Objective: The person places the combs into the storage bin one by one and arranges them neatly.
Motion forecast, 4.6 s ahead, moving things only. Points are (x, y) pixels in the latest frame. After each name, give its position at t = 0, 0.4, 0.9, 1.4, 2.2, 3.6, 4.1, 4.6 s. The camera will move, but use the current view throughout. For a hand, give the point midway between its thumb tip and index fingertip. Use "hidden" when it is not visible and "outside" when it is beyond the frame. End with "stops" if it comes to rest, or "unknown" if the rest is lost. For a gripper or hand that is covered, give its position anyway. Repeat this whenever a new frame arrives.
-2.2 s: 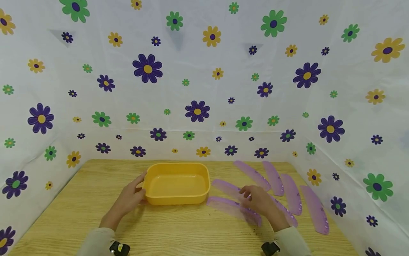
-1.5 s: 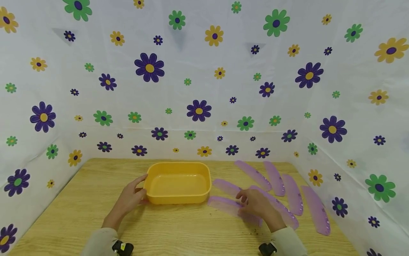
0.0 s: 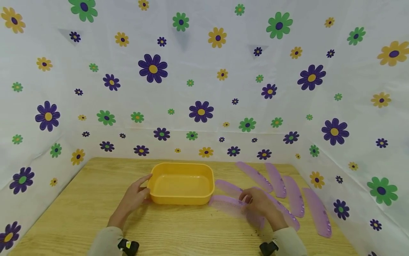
translucent purple comb: (238, 207) (241, 202) (244, 191) (242, 181) (227, 175) (201, 178) (196, 179) (191, 180)
right hand: (242, 202) (245, 196) (249, 184) (245, 175) (231, 169) (205, 170) (201, 171) (196, 172)

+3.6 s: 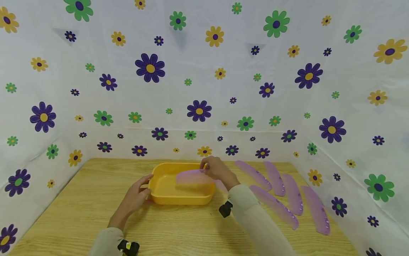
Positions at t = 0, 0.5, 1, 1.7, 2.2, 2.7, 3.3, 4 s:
translucent purple comb: (200, 178) (194, 179) (189, 180) (186, 184) (184, 188) (184, 189) stops
right hand: (204, 170) (200, 170) (195, 172) (192, 177) (191, 181) (191, 182) (190, 183) (204, 172)

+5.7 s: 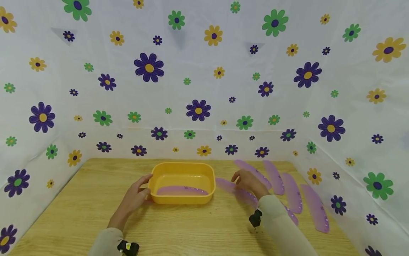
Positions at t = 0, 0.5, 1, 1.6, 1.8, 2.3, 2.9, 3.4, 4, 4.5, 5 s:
translucent purple comb: (238, 191) (239, 191) (238, 191) (239, 190) (240, 190) (241, 188) (241, 180) (237, 172) (225, 168) (216, 167) (206, 167)
right hand: (234, 183) (237, 185) (237, 186) (240, 185) (240, 183) (241, 179) (241, 171) (237, 164) (225, 161) (218, 160) (209, 161)

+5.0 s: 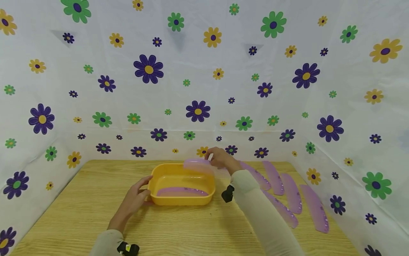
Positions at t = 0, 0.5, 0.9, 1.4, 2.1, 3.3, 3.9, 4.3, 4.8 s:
translucent purple comb: (207, 167) (200, 169) (194, 170) (190, 171) (184, 173) (183, 179) stops
right hand: (209, 161) (202, 163) (198, 164) (192, 164) (187, 166) (187, 172) stops

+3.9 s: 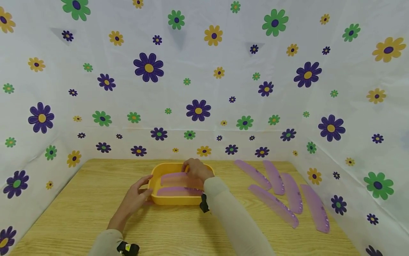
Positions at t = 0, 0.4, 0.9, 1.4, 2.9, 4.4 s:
right hand: (187, 172) (187, 172) (187, 172) (193, 170) (229, 175) (259, 190)

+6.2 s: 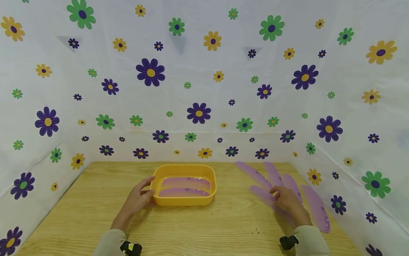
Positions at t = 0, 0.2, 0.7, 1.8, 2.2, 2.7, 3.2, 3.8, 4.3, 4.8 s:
translucent purple comb: (273, 204) (274, 204) (275, 203) (274, 200) (272, 197) (263, 190) (256, 184) (246, 177) (237, 174) (228, 175)
right hand: (271, 196) (272, 196) (273, 198) (273, 192) (269, 188) (259, 181) (253, 176) (245, 172) (237, 170) (229, 171)

